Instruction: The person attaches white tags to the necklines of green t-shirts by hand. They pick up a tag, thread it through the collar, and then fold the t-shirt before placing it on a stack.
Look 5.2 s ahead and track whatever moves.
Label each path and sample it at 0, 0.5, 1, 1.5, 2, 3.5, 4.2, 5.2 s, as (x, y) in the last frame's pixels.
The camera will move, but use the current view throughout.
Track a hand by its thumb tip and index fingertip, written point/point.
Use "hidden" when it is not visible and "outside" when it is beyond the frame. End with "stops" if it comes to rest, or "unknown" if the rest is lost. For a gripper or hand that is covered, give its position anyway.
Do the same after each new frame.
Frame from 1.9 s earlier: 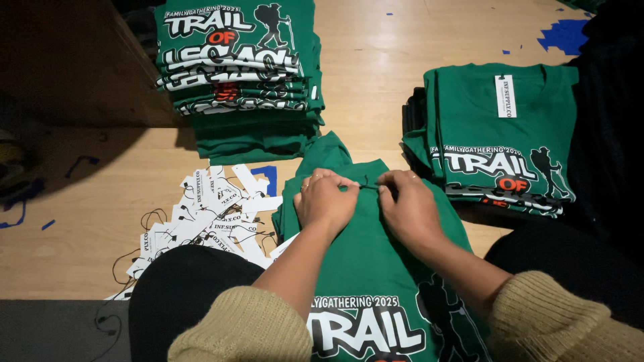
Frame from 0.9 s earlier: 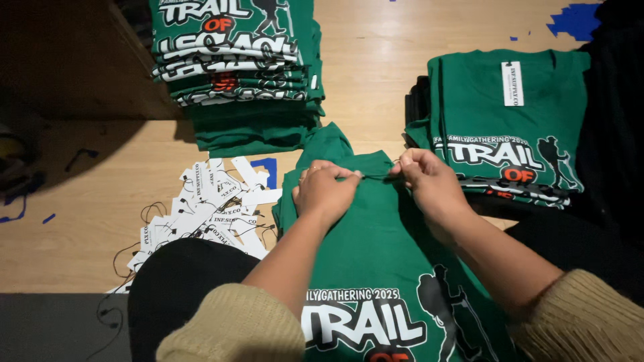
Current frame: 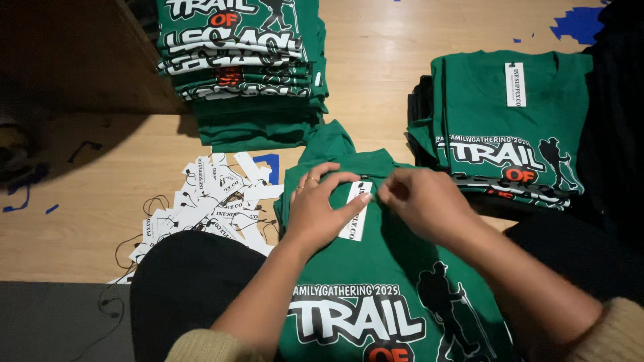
white hang tag with string: (356, 211) (355, 212) (353, 213) (360, 210) (369, 205) (367, 202) (370, 200) (371, 206)
left hand: (368, 200)/(358, 181) (364, 195)/(356, 188) (355, 193)/(355, 185) (362, 182)/(357, 177) (359, 181)/(358, 181) (355, 195)/(352, 175) (366, 199)/(357, 167) (378, 222)/(370, 185)
right hand: (387, 197)/(384, 193) (372, 233)/(372, 216) (370, 223)/(379, 224) (371, 223)/(374, 219) (380, 239)/(389, 234) (381, 209)/(368, 194) (388, 216)/(371, 204) (381, 220)/(381, 202)

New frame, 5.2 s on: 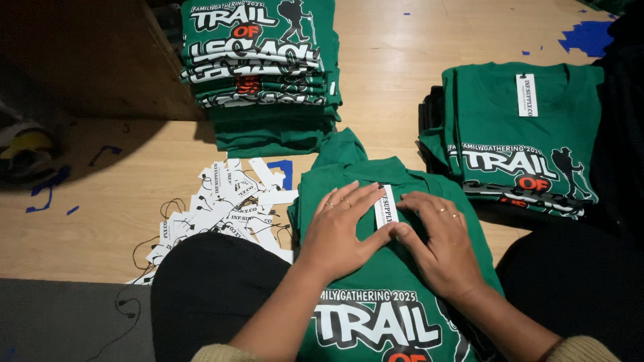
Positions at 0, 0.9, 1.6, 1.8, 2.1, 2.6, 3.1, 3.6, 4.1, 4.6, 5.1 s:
left hand: (395, 227)/(387, 190) (390, 218)/(385, 189) (395, 223)/(383, 192) (390, 220)/(382, 176) (326, 202)/(300, 189) (321, 198)/(305, 198) (319, 187)/(310, 184) (311, 192)/(320, 178) (323, 187)/(307, 162) (317, 191)/(305, 180) (306, 185)/(305, 167)
right hand: (398, 224)/(398, 208) (394, 228)/(406, 215) (396, 226)/(401, 235) (438, 209)/(452, 191) (452, 210)/(460, 197) (451, 203)/(471, 192) (440, 196)/(441, 176) (432, 194)/(436, 167) (435, 197)/(444, 162) (454, 192)/(453, 166) (469, 195)/(466, 179)

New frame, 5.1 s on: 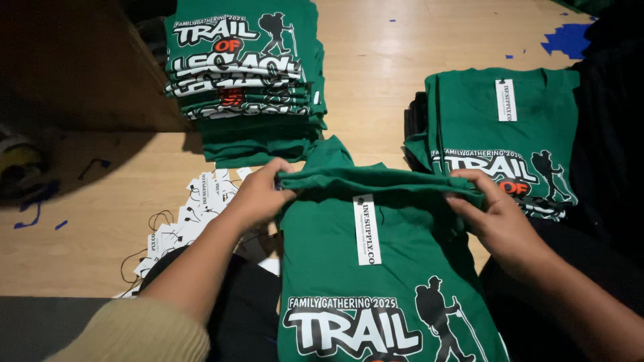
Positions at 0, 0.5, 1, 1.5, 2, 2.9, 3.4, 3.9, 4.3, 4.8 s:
green printed t-shirt: (380, 277) (375, 264) (390, 239) (522, 142) (513, 130) (509, 135) stops
white hang tag with string: (367, 230) (351, 190) (372, 169) (497, 83) stops
left hand: (292, 195)/(291, 177) (298, 201)/(289, 170) (317, 179)/(328, 144) (441, 94)/(455, 59) (474, 177)/(462, 153) (360, 215)/(329, 191) (253, 224)/(259, 222) (256, 230)/(261, 224) (240, 211)/(246, 199) (228, 165)/(225, 160)
right hand: (449, 202)/(446, 186) (430, 196)/(441, 169) (467, 210)/(450, 165) (606, 126)/(592, 76) (527, 165)/(538, 152) (387, 230)/(383, 197) (346, 246)/(336, 217) stops

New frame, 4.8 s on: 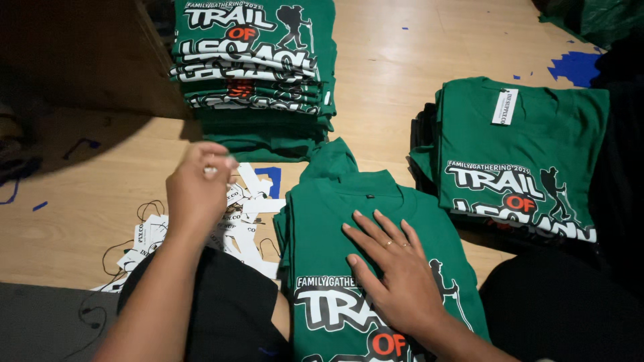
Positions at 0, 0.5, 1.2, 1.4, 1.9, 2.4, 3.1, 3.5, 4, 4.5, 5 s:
white hang tag with string: hidden hidden (240, 193) (239, 198) (258, 205) (277, 206) (272, 206) (260, 227) (267, 233) (275, 240) (277, 240)
green printed t-shirt: (377, 269) (377, 269) (377, 269) (377, 269) (377, 269) (377, 269) (377, 269) (377, 269) (377, 269) (377, 269) (379, 286)
left hand: (230, 162)/(228, 156) (240, 241)/(236, 226) (216, 191)/(213, 195) (214, 195)/(211, 197) (235, 212)/(247, 220) (272, 212)/(270, 211) (245, 214)/(261, 199) (244, 202)/(240, 205) (330, 201)/(327, 218) (353, 194)/(354, 183) (368, 186)/(363, 189)
right hand: (352, 258)/(343, 227) (352, 258)/(343, 227) (353, 258)/(344, 227) (353, 259)/(344, 228) (354, 257)/(344, 226) (354, 255)/(345, 226) (353, 256)/(344, 225) (354, 257)/(344, 227) (353, 253)/(347, 226) (370, 197)/(369, 192) (374, 199)/(376, 191)

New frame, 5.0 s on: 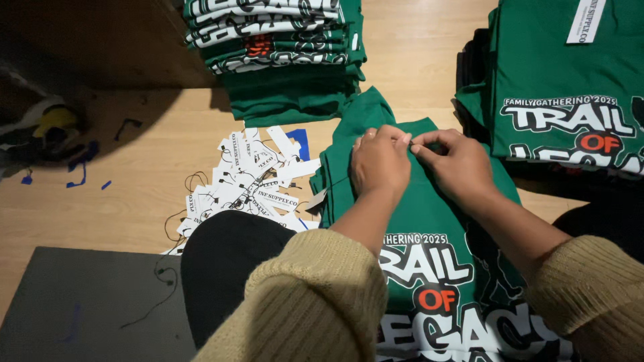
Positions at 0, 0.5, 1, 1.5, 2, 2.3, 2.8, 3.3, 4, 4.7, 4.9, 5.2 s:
white hang tag with string: (315, 201) (316, 200) (317, 202) (318, 201) (319, 202) (319, 203) (319, 203) (319, 202) (319, 202) (319, 202) (321, 204) (332, 164)
left hand: (406, 137)/(401, 141) (404, 140)/(398, 144) (407, 146)/(400, 150) (402, 147)/(403, 150) (402, 154)/(403, 153) (404, 153)/(403, 152) stops
right hand: (414, 151)/(417, 142) (412, 151)/(415, 141) (413, 152)/(414, 141) (419, 152)/(421, 144) (414, 154)/(416, 145) (415, 152)/(416, 145) (417, 153)/(417, 149) (419, 152)/(420, 149) (418, 150)/(419, 146) (422, 144)/(421, 144) (435, 136)/(435, 140) (473, 123)/(465, 124)

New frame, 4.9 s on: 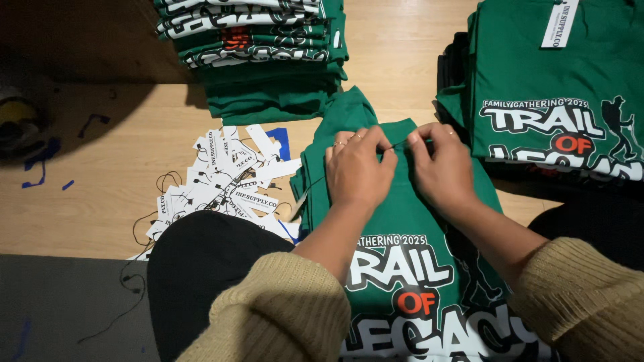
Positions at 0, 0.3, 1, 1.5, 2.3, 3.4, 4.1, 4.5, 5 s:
white hang tag with string: (298, 205) (309, 164) (369, 161) (391, 151) (400, 180) stops
left hand: (388, 154)/(383, 152) (387, 152)/(382, 151) (359, 167)/(355, 158) (381, 164)/(386, 138) (389, 168)/(384, 157) (387, 166)/(382, 157) (389, 167)/(382, 157) (388, 166)/(383, 158) (392, 174)/(383, 158)
right hand: (414, 135)/(414, 140) (451, 123)/(444, 124) (420, 155)/(423, 151) (415, 166)/(423, 157) (414, 177)/(411, 170) (400, 134)/(432, 183) (399, 135)/(439, 186) (410, 149)/(426, 168) (417, 153)/(420, 150)

